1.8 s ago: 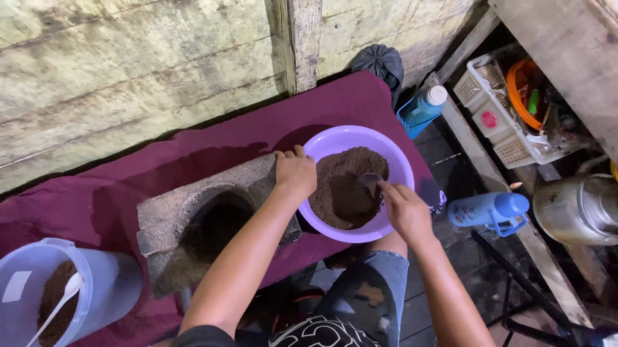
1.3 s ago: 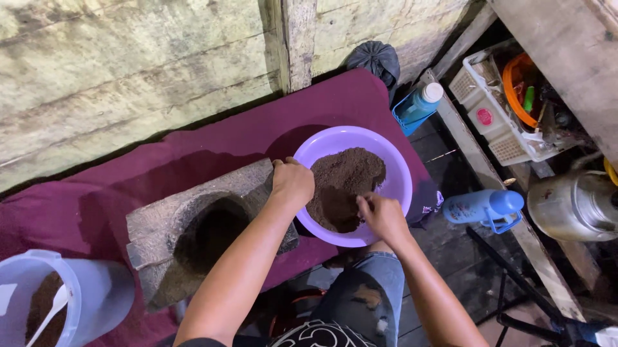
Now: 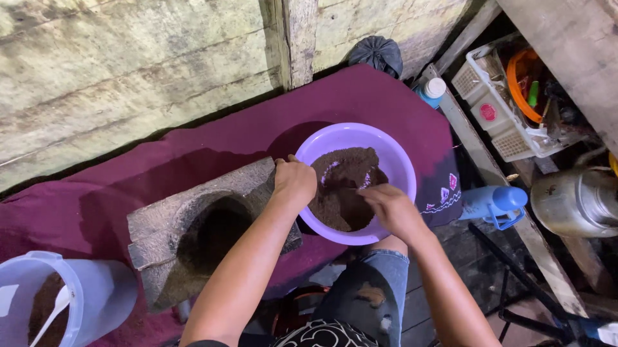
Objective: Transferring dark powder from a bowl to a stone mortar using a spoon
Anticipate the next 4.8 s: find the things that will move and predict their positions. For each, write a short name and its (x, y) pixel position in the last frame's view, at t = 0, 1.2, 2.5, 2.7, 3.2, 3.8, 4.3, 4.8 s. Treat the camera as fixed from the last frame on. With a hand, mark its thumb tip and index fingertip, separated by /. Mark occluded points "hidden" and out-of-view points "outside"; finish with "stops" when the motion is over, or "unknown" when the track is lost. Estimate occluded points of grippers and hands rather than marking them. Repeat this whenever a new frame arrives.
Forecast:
metal spoon: (355, 191) (369, 196) (374, 171) (334, 176) (213, 249) (225, 251) (237, 238) (199, 226)
left hand: (304, 179)/(300, 175) (301, 177)/(301, 175) (287, 212)/(289, 199) (218, 245)/(224, 229) (162, 264)/(165, 249) stops
right hand: (368, 198)/(360, 194) (380, 181)/(380, 186) (401, 172)/(391, 163) (360, 172)/(348, 170) (212, 249)/(204, 260) (226, 242)/(226, 250) (240, 225)/(239, 236) (212, 225)/(194, 229)

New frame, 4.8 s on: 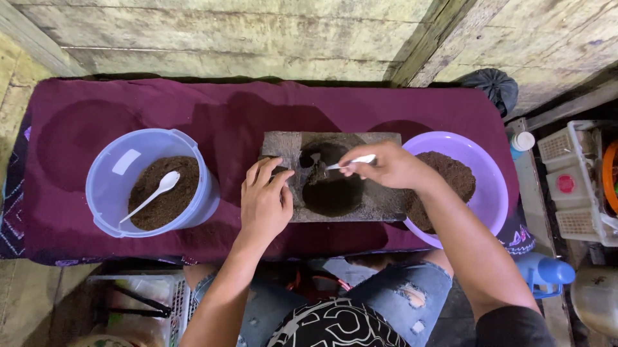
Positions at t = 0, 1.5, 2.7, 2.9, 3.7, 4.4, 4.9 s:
metal spoon: (342, 165) (336, 173) (380, 151) (426, 152) (465, 185) (448, 203) (470, 222)
left hand: (284, 186)/(291, 177) (284, 187)/(291, 178) (309, 159)/(345, 148) (347, 149)/(382, 143) (404, 166)/(398, 162) (408, 164)/(400, 160) (416, 160)/(404, 155)
right hand: (352, 168)/(337, 165) (344, 170)/(347, 172) (394, 125)/(385, 139) (453, 124)/(442, 138) (470, 180)/(472, 181) (457, 206)/(455, 205) (475, 231)/(473, 227)

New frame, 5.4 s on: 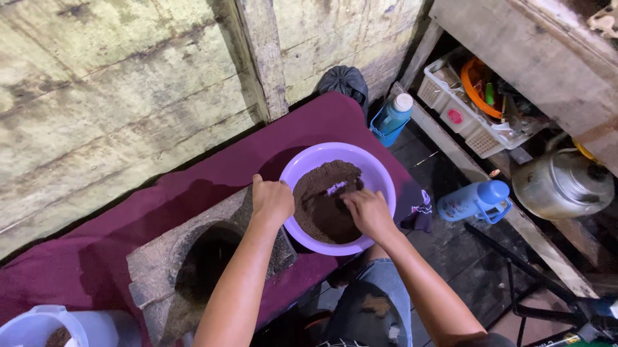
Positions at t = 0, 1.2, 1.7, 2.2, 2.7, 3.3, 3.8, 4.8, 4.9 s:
metal spoon: (342, 196) (326, 201) (362, 187) (361, 203) (358, 175) (222, 274) (197, 246) (240, 248) (240, 250)
left hand: (288, 193)/(279, 190) (281, 201)/(280, 205) (283, 198)/(282, 202) (287, 199)/(282, 198) (277, 227)/(278, 217) (163, 303)/(164, 284) (162, 306)/(168, 285) stops
right hand: (344, 200)/(344, 200) (338, 202)/(327, 199) (376, 191)/(374, 188) (373, 205)/(371, 203) (382, 186)/(373, 179) (241, 268)/(226, 271) (210, 241)/(203, 239) (247, 243)/(257, 246) (249, 239)/(256, 244)

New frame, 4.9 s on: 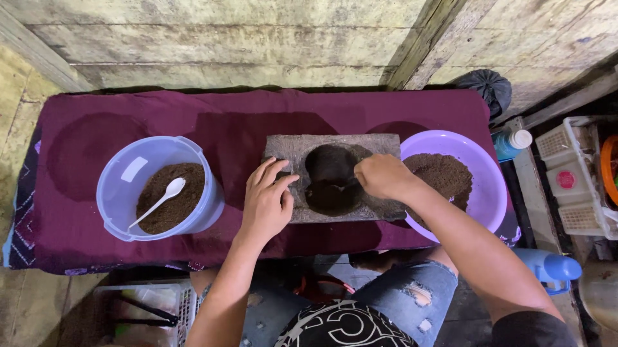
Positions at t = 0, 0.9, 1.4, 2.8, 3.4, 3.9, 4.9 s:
metal spoon: (350, 183) (337, 180) (351, 195) (490, 185) (474, 197) (475, 167) (452, 180)
left hand: (285, 191)/(296, 179) (286, 191)/(296, 179) (291, 185)/(296, 175) (425, 166)/(420, 155) (409, 175)/(398, 175) (408, 173)/(398, 182) (407, 173)/(398, 182)
right hand: (364, 178)/(365, 186) (348, 170)/(342, 174) (364, 190)/(360, 197) (497, 193)/(494, 187) (480, 204)/(476, 202) (482, 166)/(477, 163) (459, 182)/(456, 175)

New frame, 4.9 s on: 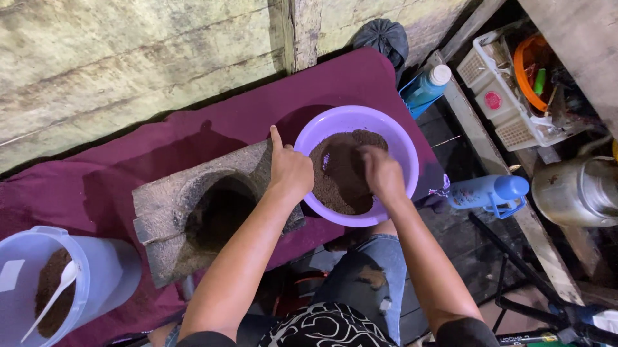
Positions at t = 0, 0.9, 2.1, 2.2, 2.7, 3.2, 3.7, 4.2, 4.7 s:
metal spoon: (359, 156) (386, 170) (223, 214) (225, 211) (214, 216) (210, 200) (221, 225) (210, 230) (231, 236)
left hand: (301, 172)/(297, 183) (301, 172)/(296, 183) (162, 260)/(159, 229) (169, 260)/(168, 232) (169, 259)/(173, 236) stops
right hand: (366, 156)/(362, 150) (396, 183)/(392, 177) (234, 204)/(229, 209) (233, 201)/(228, 203) (213, 205)/(214, 205) (213, 199)/(220, 194) (235, 218)/(235, 217) (214, 224)/(223, 227) (236, 229)/(236, 231)

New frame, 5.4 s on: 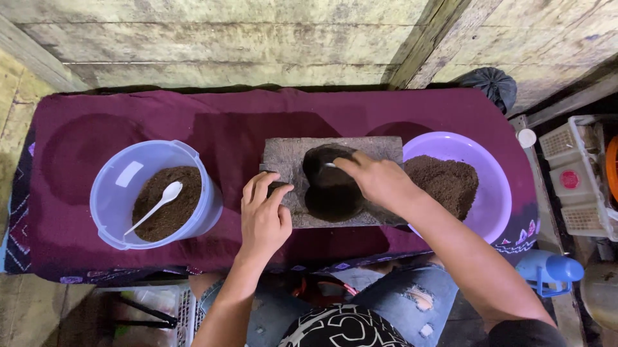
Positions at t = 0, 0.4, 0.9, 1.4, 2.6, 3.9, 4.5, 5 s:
metal spoon: (330, 166) (335, 173) (347, 193) (349, 177) (505, 175) (481, 185) (456, 198) (493, 178)
left hand: (279, 207)/(291, 189) (281, 205)/(292, 189) (280, 206)/(291, 189) (292, 185)/(302, 165) (461, 149)/(457, 155) (367, 201)/(338, 178) (424, 170)/(422, 160) (407, 167)/(400, 172)
right hand: (355, 175)/(338, 163) (355, 175)/(345, 171) (362, 189)/(364, 192) (362, 166)/(358, 173) (530, 179)/(519, 174) (498, 202)/(491, 194) (479, 210)/(462, 201) (500, 204)/(501, 191)

